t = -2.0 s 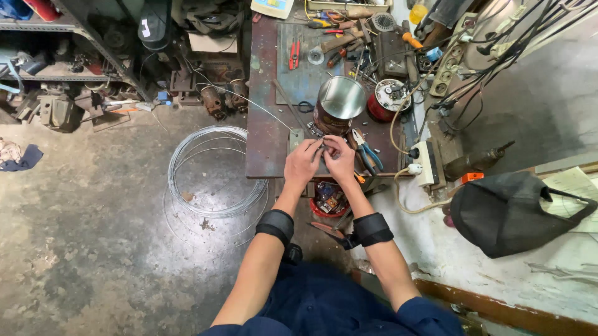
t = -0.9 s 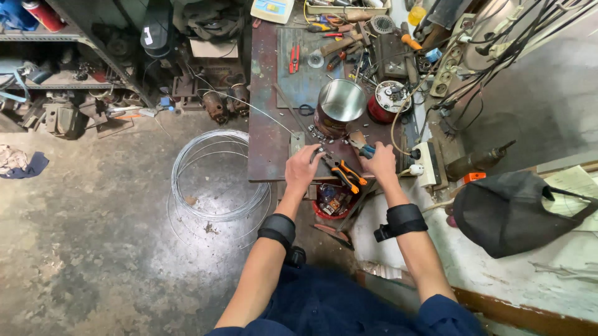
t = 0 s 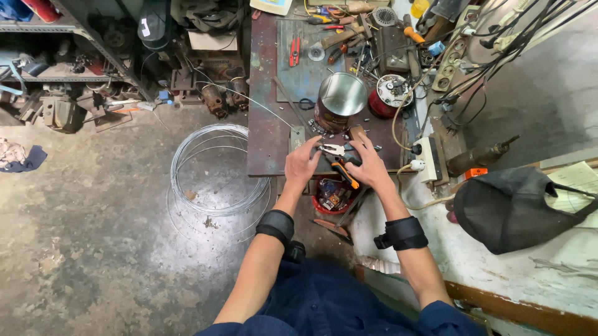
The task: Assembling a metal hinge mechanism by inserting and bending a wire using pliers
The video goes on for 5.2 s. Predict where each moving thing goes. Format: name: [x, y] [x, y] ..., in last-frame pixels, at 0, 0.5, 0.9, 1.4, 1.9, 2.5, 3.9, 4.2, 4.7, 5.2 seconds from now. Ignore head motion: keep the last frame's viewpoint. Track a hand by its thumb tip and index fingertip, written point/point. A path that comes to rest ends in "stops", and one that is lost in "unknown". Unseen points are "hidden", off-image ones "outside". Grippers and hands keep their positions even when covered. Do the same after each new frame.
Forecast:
blue-handled combination pliers: [347, 151] [344, 152] [345, 151] [344, 152] [343, 153] [343, 155] [356, 156] [361, 155] [348, 158] [345, 156]
left hand: [320, 153]/[318, 135] [324, 153]/[320, 136] [322, 154]/[319, 136] [320, 154]/[320, 135] [319, 153]/[321, 135] [320, 153]/[320, 136] [329, 150]/[319, 142] stops
right hand: [348, 164]/[351, 141] [348, 162]/[345, 139] [349, 162]/[348, 140] [345, 164]/[347, 142] [339, 158]/[347, 147] [340, 167]/[346, 154] [348, 159]/[361, 149] [356, 162]/[369, 147] [337, 164]/[348, 148] [340, 161]/[346, 144]

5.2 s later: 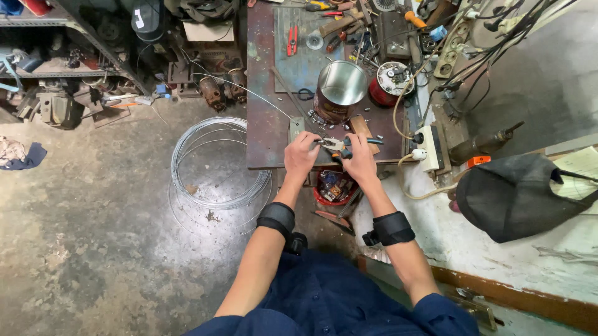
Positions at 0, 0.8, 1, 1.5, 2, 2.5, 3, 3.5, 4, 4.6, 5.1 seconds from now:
left hand: [318, 145]/[318, 137] [318, 146]/[317, 138] [317, 147]/[317, 139] [319, 147]/[318, 140] [319, 146]/[317, 140] [320, 142]/[317, 134] [322, 139]/[319, 128] [324, 140]/[318, 132] [324, 141]/[319, 134] [324, 139]/[320, 130] [321, 142]/[323, 126]
right hand: [340, 152]/[347, 135] [342, 157]/[347, 137] [337, 153]/[348, 138] [338, 155]/[349, 140] [341, 153]/[348, 142] [342, 150]/[350, 134] [337, 152]/[349, 143] [330, 157]/[339, 154] [330, 158]/[335, 153] [329, 160]/[335, 154] [328, 158]/[335, 162]

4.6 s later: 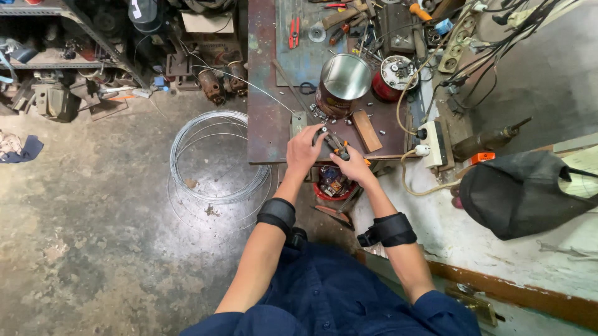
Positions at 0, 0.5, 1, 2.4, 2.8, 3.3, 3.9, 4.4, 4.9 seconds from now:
small metal hinge piece: [324, 130] [325, 131] [326, 133] [327, 136] [327, 137] [327, 138] [328, 139] stops
left hand: [325, 133]/[321, 124] [323, 135]/[324, 120] [323, 137]/[326, 123] [324, 139]/[327, 130] [324, 141]/[327, 130] [326, 141]/[328, 131] [325, 142]/[328, 133] [327, 143]/[329, 135] [326, 145]/[329, 137]
right hand: [331, 155]/[336, 149] [329, 153]/[336, 156] [329, 154]/[337, 157] [329, 156]/[336, 160] [330, 159]/[337, 161] [330, 159]/[337, 165] [330, 158]/[337, 164] [331, 170]/[341, 162] [338, 174]/[340, 163]

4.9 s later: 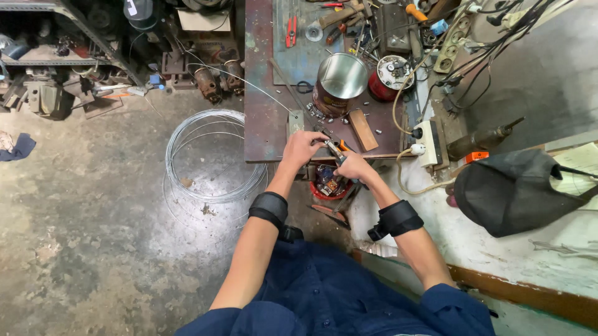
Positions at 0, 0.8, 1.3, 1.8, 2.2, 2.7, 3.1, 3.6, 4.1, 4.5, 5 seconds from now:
blue-handled combination pliers: [340, 157] [339, 156] [340, 156] [341, 157] [339, 157] [339, 157] [339, 156] [338, 156] [338, 156] [337, 157] [357, 142]
right hand: [336, 173]/[338, 163] [332, 165]/[336, 166] [331, 165]/[334, 166] [330, 170]/[336, 170] [331, 173]/[336, 170] [332, 169]/[333, 162] [333, 166]/[335, 156] [333, 167]/[334, 163] [333, 172]/[339, 168] [329, 170]/[336, 163] [349, 150]/[354, 149]

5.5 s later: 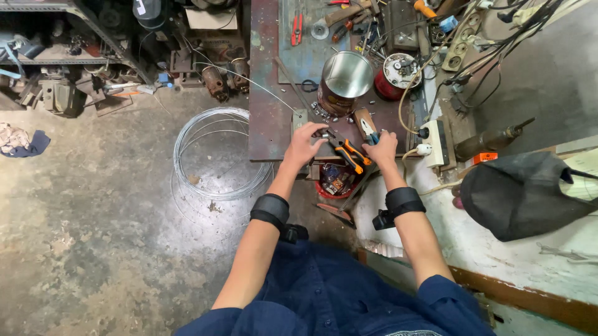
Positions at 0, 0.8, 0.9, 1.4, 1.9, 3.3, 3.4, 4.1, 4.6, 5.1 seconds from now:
small metal hinge piece: [324, 134] [323, 132] [324, 132] [356, 97] hidden hidden hidden hidden hidden hidden
left hand: [326, 140]/[326, 126] [321, 136]/[322, 118] [320, 136]/[322, 113] [318, 133]/[317, 114] [319, 133]/[317, 117] [318, 137]/[313, 124] [318, 136]/[312, 122] [320, 135]/[307, 112] [318, 136]/[302, 110] [321, 135]/[307, 110]
right hand: [364, 146]/[381, 132] [324, 140]/[322, 126] [326, 137]/[324, 126] [348, 95]/[352, 93] [348, 103]/[352, 93] [333, 174]/[353, 138] [333, 175]/[352, 139] [339, 162]/[352, 133] [337, 168]/[354, 133] [334, 167]/[353, 133]

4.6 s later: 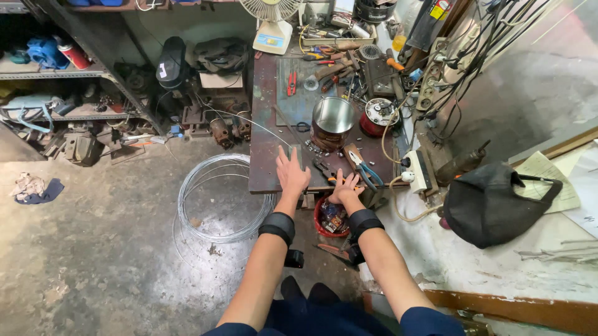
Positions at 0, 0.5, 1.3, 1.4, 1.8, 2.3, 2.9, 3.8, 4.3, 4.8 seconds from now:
left hand: [308, 169]/[293, 147] [310, 168]/[297, 148] [295, 159]/[292, 153] [292, 158]/[291, 155] [288, 155]/[293, 153] [284, 158]/[288, 151] [275, 180]/[273, 170] [284, 190]/[277, 185] [286, 192]/[286, 187] [287, 194]/[287, 188]
right hand: [327, 200]/[342, 168] [324, 199]/[341, 168] [326, 200]/[340, 168] [327, 199]/[340, 168] [325, 199]/[340, 167] [326, 202]/[340, 169] [323, 205]/[339, 171] [322, 199]/[339, 168] [310, 196]/[310, 194] [312, 183]/[312, 180]

